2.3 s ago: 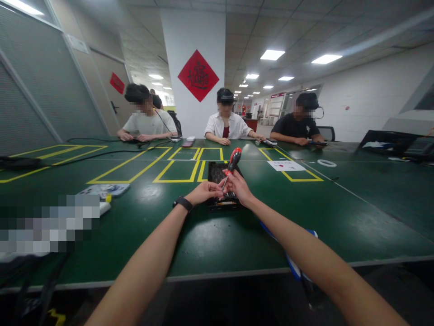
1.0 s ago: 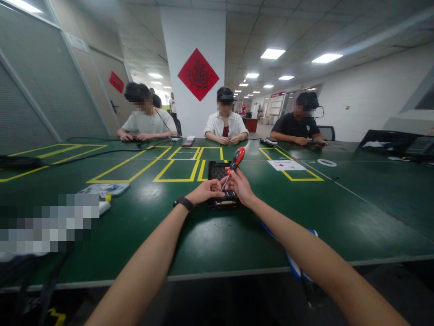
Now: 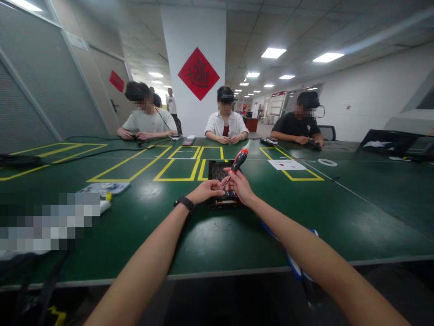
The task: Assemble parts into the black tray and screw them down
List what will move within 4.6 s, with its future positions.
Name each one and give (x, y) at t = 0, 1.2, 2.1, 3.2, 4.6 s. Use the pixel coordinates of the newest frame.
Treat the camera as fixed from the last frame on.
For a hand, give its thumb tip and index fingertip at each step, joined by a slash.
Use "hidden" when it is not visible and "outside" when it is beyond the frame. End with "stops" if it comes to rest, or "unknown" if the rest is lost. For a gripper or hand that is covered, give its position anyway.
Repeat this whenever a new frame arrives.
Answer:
red and black screwdriver: (236, 166) (234, 163) (236, 165) (243, 167) (248, 168)
left hand: (225, 194)/(222, 192) (224, 192)/(223, 193) (223, 191)/(225, 189) (220, 185)/(223, 178) (219, 186)/(222, 181)
right hand: (231, 173)/(225, 170) (233, 171)/(225, 170) (232, 171)/(228, 169) (237, 170)/(236, 171) (242, 168)/(240, 170)

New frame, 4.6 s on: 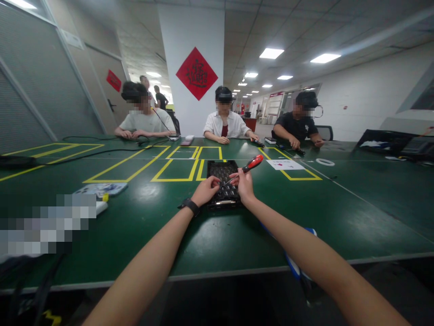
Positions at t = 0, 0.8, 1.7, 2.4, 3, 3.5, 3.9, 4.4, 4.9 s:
left hand: (219, 187)/(221, 182) (219, 189)/(222, 182) (219, 188)/(221, 186) (219, 189)/(221, 184) (217, 188)/(220, 184) (221, 182)/(223, 187) (226, 184)/(229, 193) (228, 186)/(230, 197) (230, 188)/(230, 196)
right hand: (241, 169)/(240, 170) (241, 169)/(239, 170) (240, 169)/(237, 169) (239, 169)/(237, 169) (233, 172)/(230, 169) (245, 168)/(242, 169) stops

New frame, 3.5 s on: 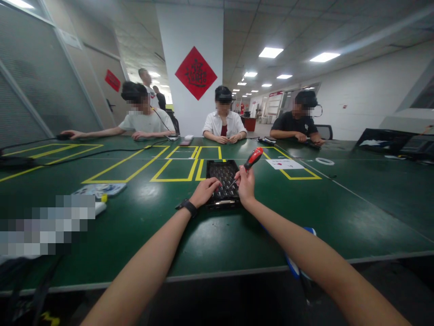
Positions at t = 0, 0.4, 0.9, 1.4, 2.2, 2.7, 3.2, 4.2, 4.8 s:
left hand: (219, 182)/(222, 187) (224, 184)/(227, 193) (226, 186)/(228, 196) (228, 188)/(229, 196) (224, 181)/(222, 184) (208, 185)/(209, 182) (236, 192)/(233, 188) (233, 189)/(231, 189) (233, 190)/(231, 189)

